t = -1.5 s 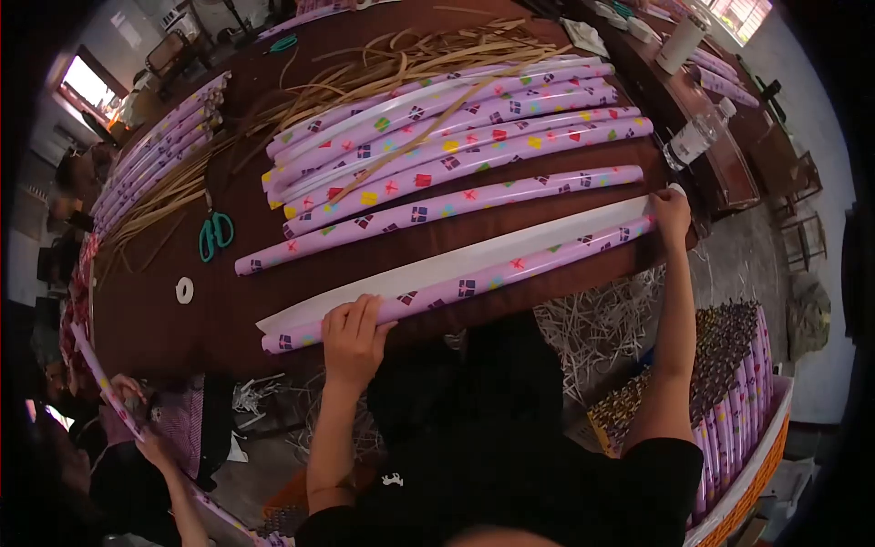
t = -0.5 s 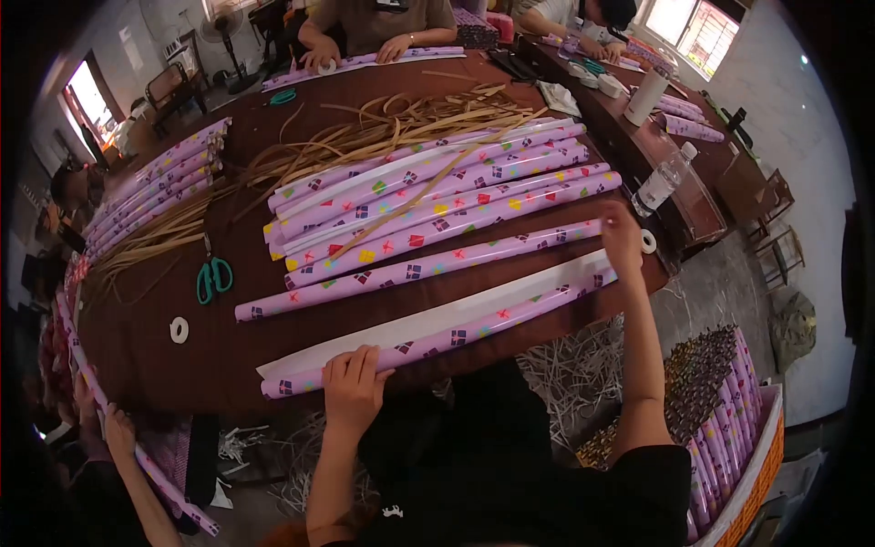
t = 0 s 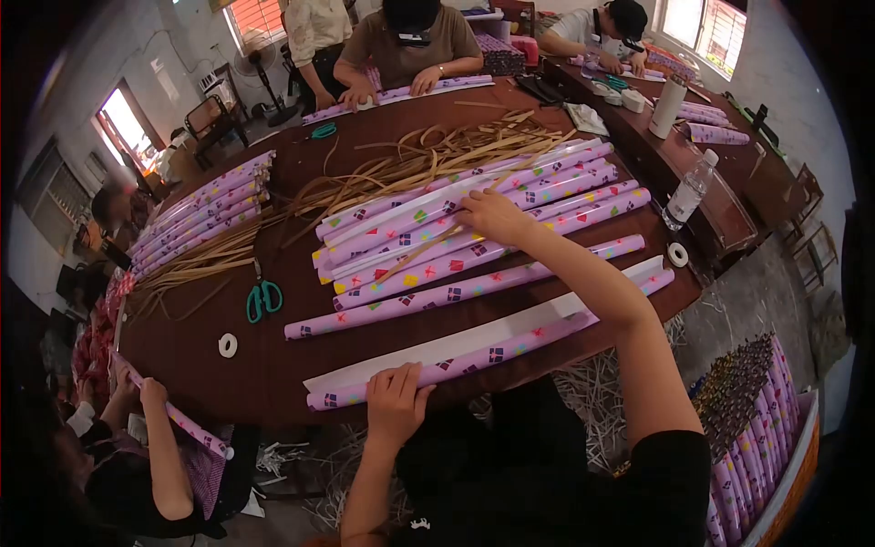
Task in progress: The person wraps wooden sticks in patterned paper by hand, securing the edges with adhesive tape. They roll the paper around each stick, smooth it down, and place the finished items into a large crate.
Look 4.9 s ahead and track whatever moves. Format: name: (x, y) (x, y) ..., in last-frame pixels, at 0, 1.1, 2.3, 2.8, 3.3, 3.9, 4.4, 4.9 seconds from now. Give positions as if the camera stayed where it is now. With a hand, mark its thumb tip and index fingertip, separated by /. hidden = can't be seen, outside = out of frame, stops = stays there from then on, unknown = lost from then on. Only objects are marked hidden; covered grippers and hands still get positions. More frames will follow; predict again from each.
purple patterned paper roll: (495, 353) (493, 354) (465, 362) (455, 366) (454, 360) (450, 364) (454, 366) (457, 365)
long thin tan strip: (472, 211) (700, 13) (406, 439) (384, 401) (390, 358) (393, 378) (393, 403) (394, 378)
left hand: (428, 387)/(419, 366) (429, 387)/(417, 366) (421, 390)/(415, 364) (441, 403)/(414, 363) (354, 387)/(346, 379) (325, 396)/(322, 392) (310, 388)/(308, 390) (308, 385)/(308, 390)

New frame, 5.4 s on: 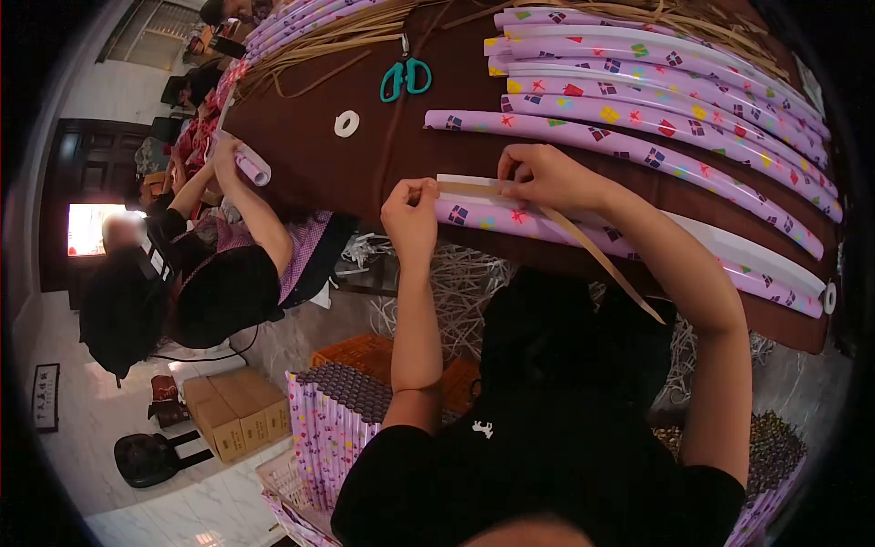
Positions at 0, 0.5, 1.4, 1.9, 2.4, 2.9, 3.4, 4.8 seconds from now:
purple patterned paper roll: (622, 243) (623, 245) (623, 248) (622, 245) (619, 245) (625, 243) (618, 241) (653, 250)
long thin tan strip: (563, 222) (563, 225) (566, 240) (560, 238) (556, 228) (576, 223) (588, 211) (652, 217)
left hand: (429, 182)/(430, 185) (431, 180)/(430, 183) (432, 178)/(427, 184) (434, 180)/(422, 175) (508, 206)/(499, 191) (505, 207)/(497, 192) (507, 206)/(503, 192) (568, 231)/(562, 207)
right hand: (508, 190)/(511, 187) (506, 195)/(507, 190) (509, 191)/(507, 187) (510, 194)/(508, 189) (508, 191)/(512, 174) (513, 209)/(505, 184) (575, 215)/(573, 189) (656, 223)/(674, 196)

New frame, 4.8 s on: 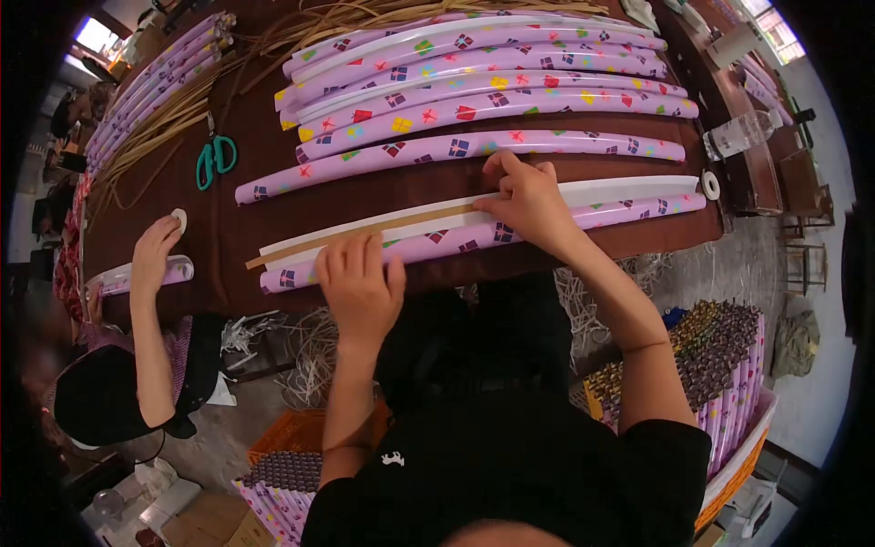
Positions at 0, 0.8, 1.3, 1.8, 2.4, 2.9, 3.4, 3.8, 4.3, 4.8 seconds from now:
purple patterned paper roll: (485, 235) (490, 232) (528, 230) (538, 227) (534, 225) (530, 227) (498, 241) (451, 242) (420, 239) (464, 249)
long thin tan strip: (472, 205) (473, 204) (520, 210) (537, 201) (531, 201) (524, 203) (489, 210) (429, 217) (398, 221) (467, 233)
left hand: (391, 256)/(377, 235) (478, 254)/(462, 218) (435, 260)/(431, 232) (427, 260)/(431, 232) (432, 263)/(428, 234) (430, 260)/(432, 232) (437, 265)/(432, 235) (439, 270)/(428, 242) (445, 266)/(432, 237) (435, 277)/(430, 257)
right hand: (481, 208)/(491, 174) (478, 207)/(492, 172) (676, 210)/(676, 216) (685, 187)/(685, 190) (674, 189)/(679, 189) (675, 188)/(691, 181) (597, 197)/(596, 165) (567, 210)/(576, 201) (568, 211)/(575, 211) (574, 231)/(554, 219)

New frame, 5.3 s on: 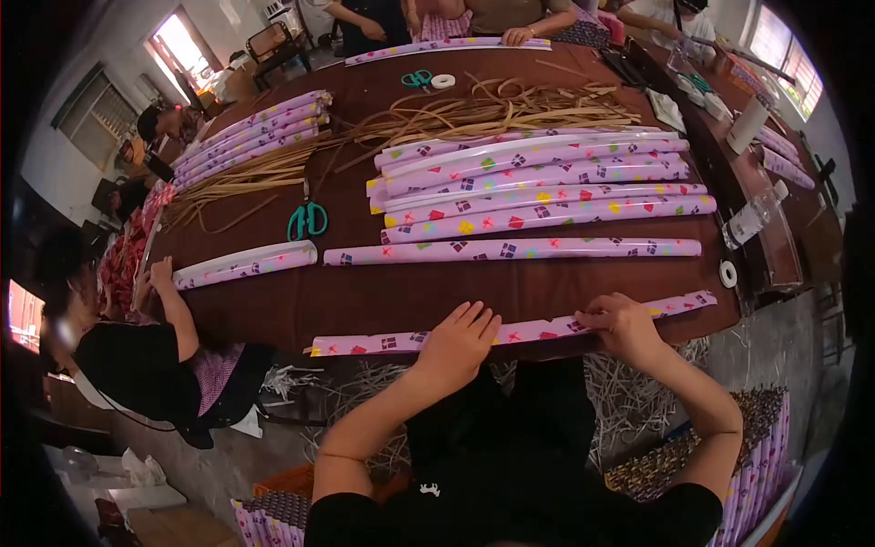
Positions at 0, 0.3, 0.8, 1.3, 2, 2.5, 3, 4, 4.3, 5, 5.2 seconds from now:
purple patterned paper roll: (522, 332) (526, 331) (550, 324) (563, 325) (578, 323) (589, 320) (588, 316) (577, 315) (570, 315) (558, 314) (554, 314)
left hand: (481, 347)/(500, 314) (471, 345)/(495, 315) (476, 336)/(500, 305) (471, 335)/(498, 306) (539, 322)/(521, 285) (537, 320)/(521, 283) (534, 317)/(520, 279) stops
right hand: (596, 328)/(579, 320) (600, 332)/(578, 312) (589, 334)/(570, 311) (579, 339)/(570, 317) (563, 329)/(577, 297) (672, 313)/(691, 295) (560, 340)/(576, 301) (642, 315)/(667, 278) (532, 373)/(552, 310) (604, 310)/(641, 271) (597, 311)/(622, 275)

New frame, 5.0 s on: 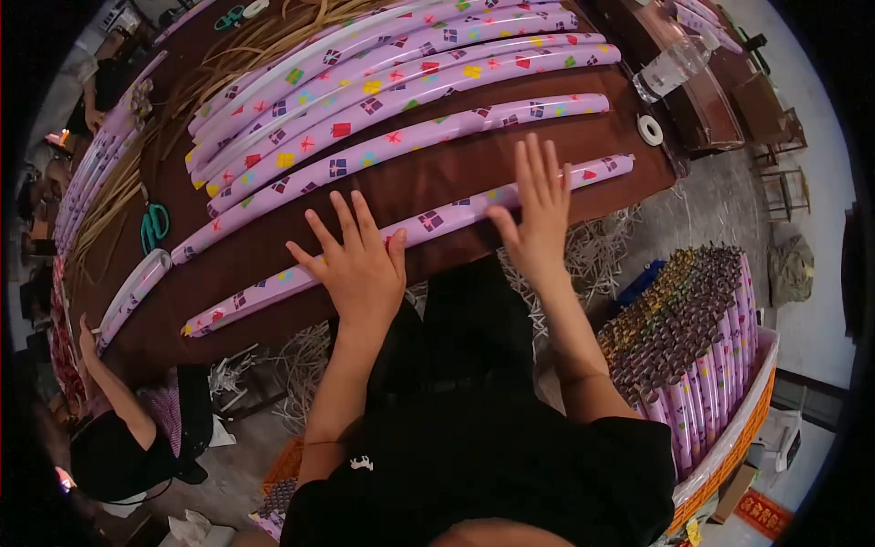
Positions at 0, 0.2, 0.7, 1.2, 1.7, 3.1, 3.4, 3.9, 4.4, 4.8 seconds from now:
purple patterned paper roll: (417, 228) (416, 227) (390, 239) (333, 265) (333, 266) (433, 220) (440, 208) (319, 307) (416, 296) (340, 262)
right hand: (481, 205)/(521, 145) (475, 207)/(497, 154) (425, 210)/(430, 170) (433, 207)/(429, 171) (436, 207)/(433, 170) (539, 218)/(544, 162) (612, 158)/(625, 123) (599, 258)/(613, 224) (535, 303)/(537, 288) (533, 320)/(539, 300)

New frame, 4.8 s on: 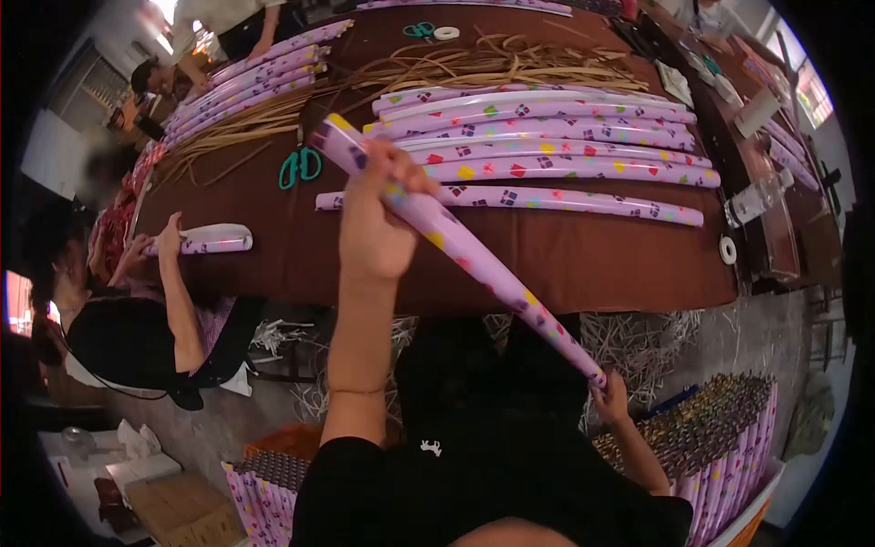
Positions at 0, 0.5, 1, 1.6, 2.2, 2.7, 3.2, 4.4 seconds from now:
purple patterned paper roll: (485, 269) (507, 237) (748, 292) (752, 420) (770, 452) (771, 439) hidden hidden
purple patterned paper roll: (520, 198) (520, 198) (520, 198) (520, 198) (520, 198) (520, 198) (527, 196) (520, 220)
left hand: (363, 143)/(388, 152) (390, 78)/(441, 70) (594, 258)/(599, 261) (582, 264)/(584, 255) (565, 292)/(561, 277) (555, 296)/(557, 284) (526, 222)/(532, 195) (496, 222)/(497, 194)
right hand: (591, 389)/(602, 372) (572, 416)/(582, 395) (646, 374)/(651, 367) (745, 376)/(736, 374) (786, 394)/(780, 416) (770, 398)/(772, 412) (765, 301)/(772, 298) (539, 272)/(560, 211)

